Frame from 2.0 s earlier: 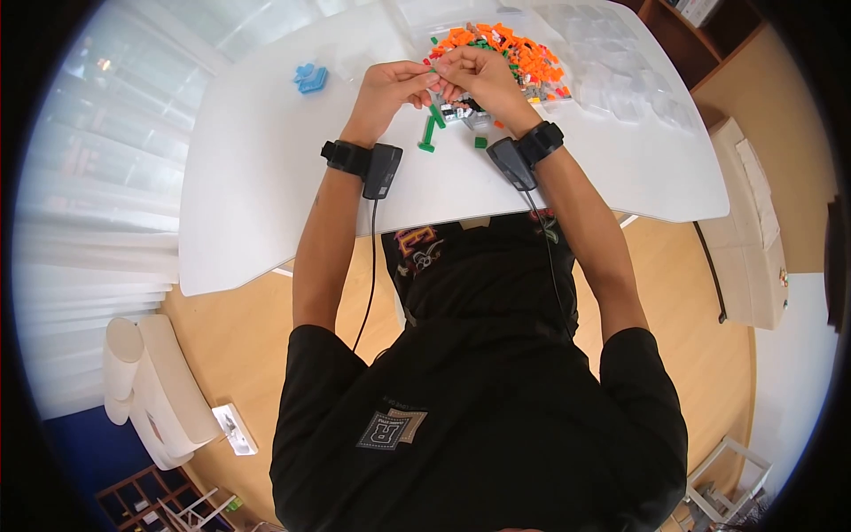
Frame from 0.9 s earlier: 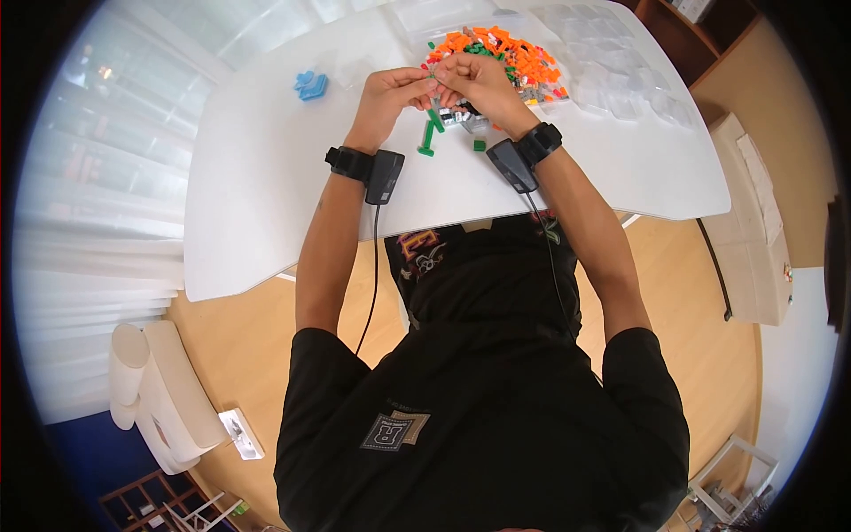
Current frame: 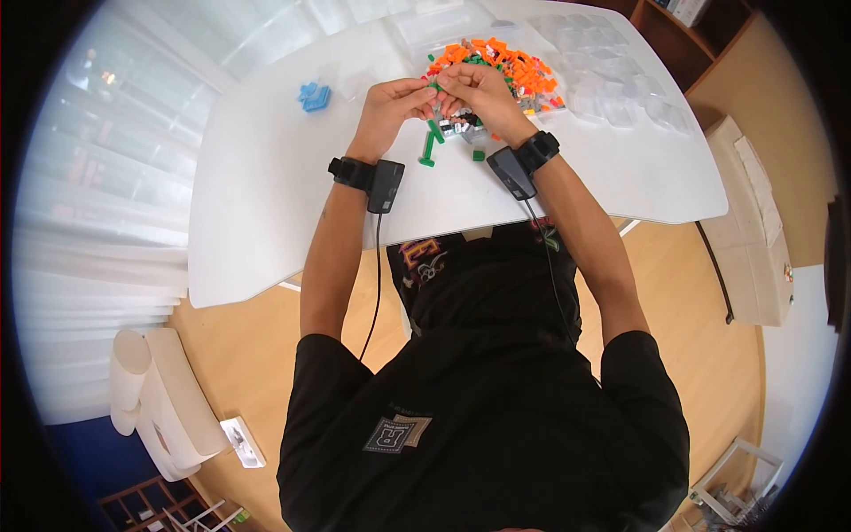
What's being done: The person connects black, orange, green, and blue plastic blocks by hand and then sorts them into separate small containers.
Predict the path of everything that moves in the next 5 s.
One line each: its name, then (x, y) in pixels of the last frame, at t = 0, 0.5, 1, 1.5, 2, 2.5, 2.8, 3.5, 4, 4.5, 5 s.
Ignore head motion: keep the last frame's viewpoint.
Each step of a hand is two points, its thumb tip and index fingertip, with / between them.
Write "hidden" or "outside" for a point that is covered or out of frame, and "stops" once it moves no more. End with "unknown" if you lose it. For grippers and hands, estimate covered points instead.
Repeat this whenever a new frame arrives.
square green block: (477, 156) (477, 156) (477, 156) (477, 156) (476, 159) (422, 82) (422, 85) (428, 86) hidden hidden hidden
long green block: (428, 148) (428, 148) (428, 148) (428, 148) (428, 148) (428, 148) (428, 148) (428, 148) (428, 148) (427, 149) (420, 127)
left hand: (429, 91)/(435, 90) (436, 91)/(432, 86) (440, 92)/(444, 74) (417, 83)/(419, 80) (421, 87)/(420, 94) (426, 85)/(429, 74) (428, 90)/(429, 75) (428, 92)/(432, 80) (427, 90)/(427, 78) (435, 140)/(417, 140) (426, 112)/(415, 120)
right hand: (442, 79)/(436, 84) (440, 79)/(433, 87) (450, 80)/(439, 86) (472, 40)/(470, 36) (484, 166)/(475, 155) (432, 74)/(424, 80) (431, 79)/(425, 87) (431, 82)/(427, 91) (429, 81)/(426, 91) (470, 56)/(471, 49) (474, 52)/(474, 45)

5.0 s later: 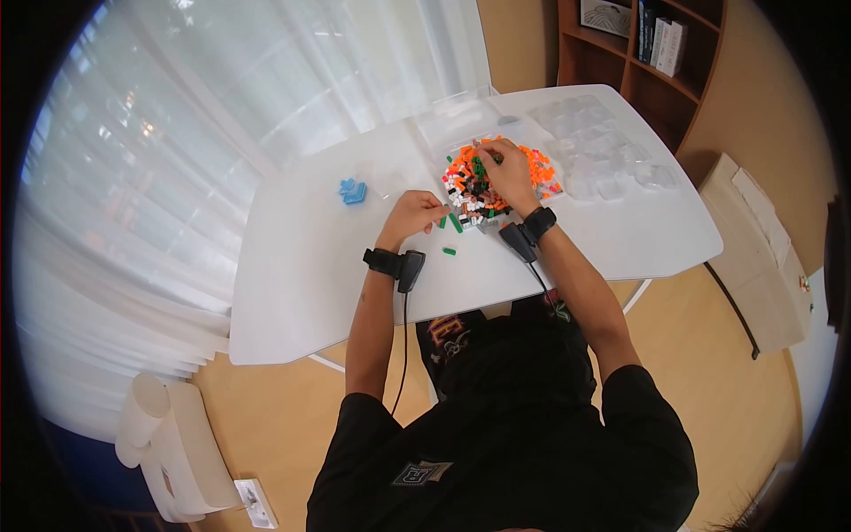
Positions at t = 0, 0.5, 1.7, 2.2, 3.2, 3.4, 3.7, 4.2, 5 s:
long green block: (443, 221) (440, 218) (468, 195) (470, 202) (477, 207) (477, 208) (477, 213) (468, 215) (459, 212)
narrow green block: (456, 222) (456, 222) (486, 211) (492, 207) (487, 213) (487, 213) hidden hidden hidden
left hand: (447, 208)/(439, 215) (448, 214)/(443, 208) (477, 200)/(477, 187) (476, 207)/(473, 191) (478, 214)/(475, 194) (476, 214)/(473, 197) (474, 217)/(471, 204) (476, 214)/(473, 206) (477, 201)/(482, 209)
right hand: (482, 153)/(481, 147) (472, 149)/(473, 154) (484, 205)/(481, 193) (486, 201)/(482, 187) (484, 204)/(479, 192) (482, 205)/(477, 192) (481, 206)/(477, 192) (491, 182)/(490, 175) (486, 206)/(484, 193)

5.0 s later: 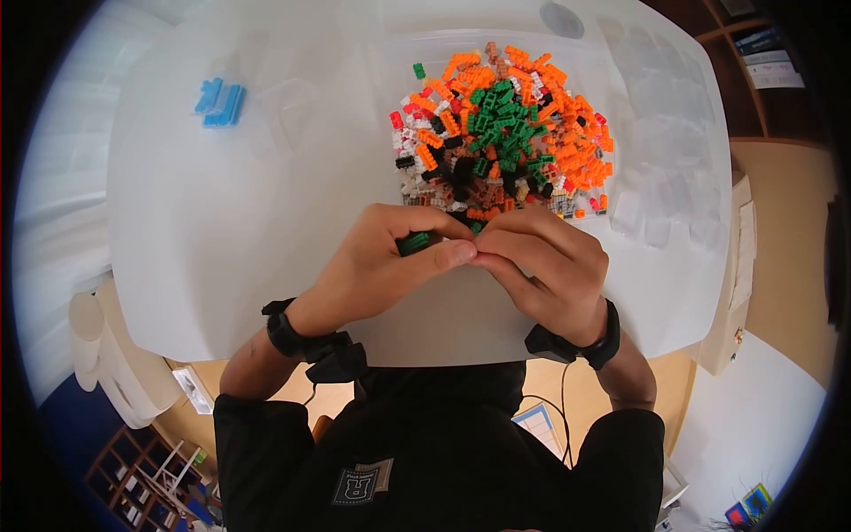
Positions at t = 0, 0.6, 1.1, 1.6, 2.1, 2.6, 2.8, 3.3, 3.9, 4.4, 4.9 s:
long green block: (416, 242) (412, 240) (413, 247) (413, 248) (414, 248) (416, 247) (416, 247) (419, 247) (416, 246) (407, 253) (408, 259)
tiny green block: (493, 237) (479, 245) (482, 253) (481, 252) (482, 251) (478, 251) (477, 251) (482, 249) (481, 256) (477, 254) (480, 263)

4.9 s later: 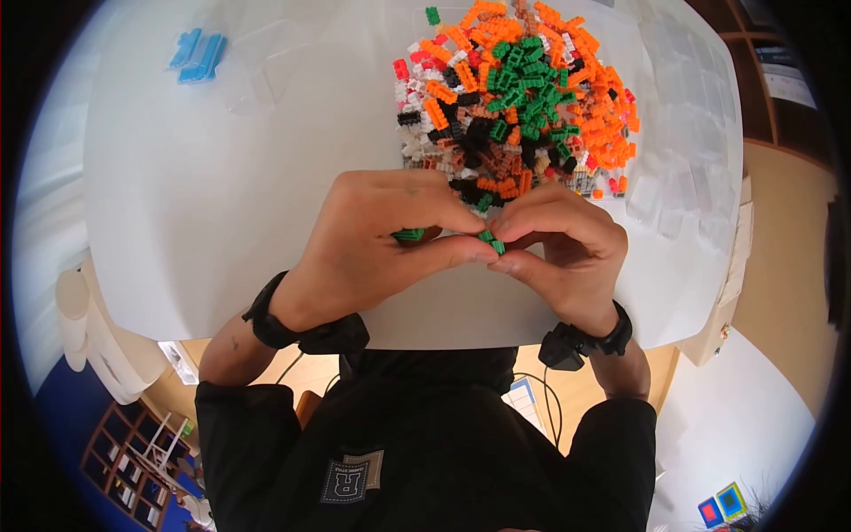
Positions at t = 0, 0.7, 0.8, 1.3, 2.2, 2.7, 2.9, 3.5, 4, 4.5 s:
left hand: (473, 258)/(479, 230) (465, 243)/(471, 231) (462, 242)/(471, 227) (464, 243)/(471, 229) (465, 243)/(473, 225) (465, 240)/(477, 225) (465, 237)/(477, 222) (465, 237)/(485, 218) stops

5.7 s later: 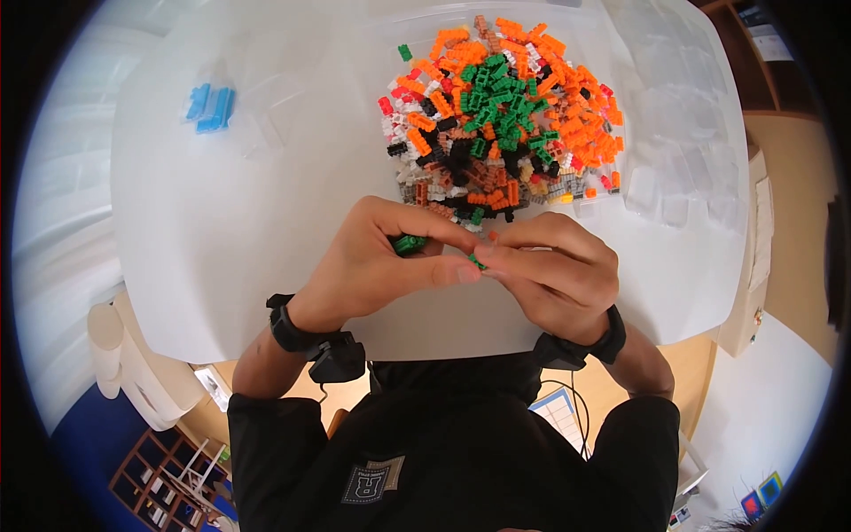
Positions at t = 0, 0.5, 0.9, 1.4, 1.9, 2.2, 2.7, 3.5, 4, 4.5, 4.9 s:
long green block: (408, 245) (398, 243) (351, 182) (355, 214) (424, 228) (418, 259) (444, 219) (451, 249) stops
tiny green block: (479, 263) (504, 280) (520, 216) (515, 215) (517, 225) (509, 231) (507, 226) (499, 242) (494, 252) stops
left hand: (467, 274)/(465, 254) (461, 274)/(462, 248) (420, 178)/(415, 122) (370, 155)/(387, 147) (444, 223)/(466, 208) (436, 209)/(454, 229) (440, 231)/(470, 221) (469, 258)/(483, 247) (464, 262)/(478, 249) (467, 263)/(478, 247) (463, 256)/(480, 241)
right hand: (491, 260)/(489, 248) (501, 269)/(503, 255) (519, 232)/(521, 203) (514, 231)/(514, 202) (514, 236)/(520, 208) (509, 238)/(518, 215) (507, 237)/(519, 212) unknown

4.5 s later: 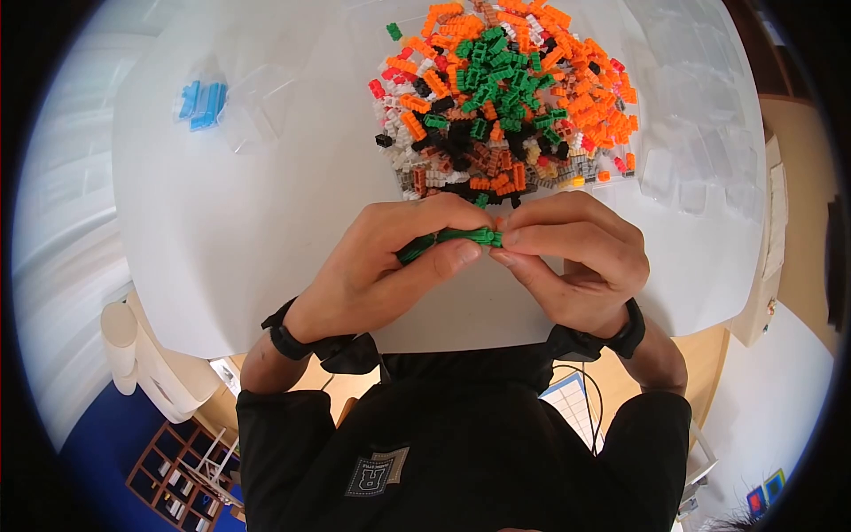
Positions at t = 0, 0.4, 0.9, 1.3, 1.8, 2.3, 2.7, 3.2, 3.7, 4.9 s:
long green block: (449, 238) (450, 236) (454, 238) (454, 239) (455, 240) (454, 240) (460, 246) (478, 244) (478, 246) (471, 225)
left hand: (470, 252)/(482, 234) (466, 243)/(484, 227) (473, 247)/(485, 237) (472, 249)/(480, 236) (475, 250)/(484, 239) (470, 252)/(481, 232) (469, 254)/(472, 259) (478, 251)/(477, 261) (474, 250)/(478, 264) (471, 232)/(487, 245)

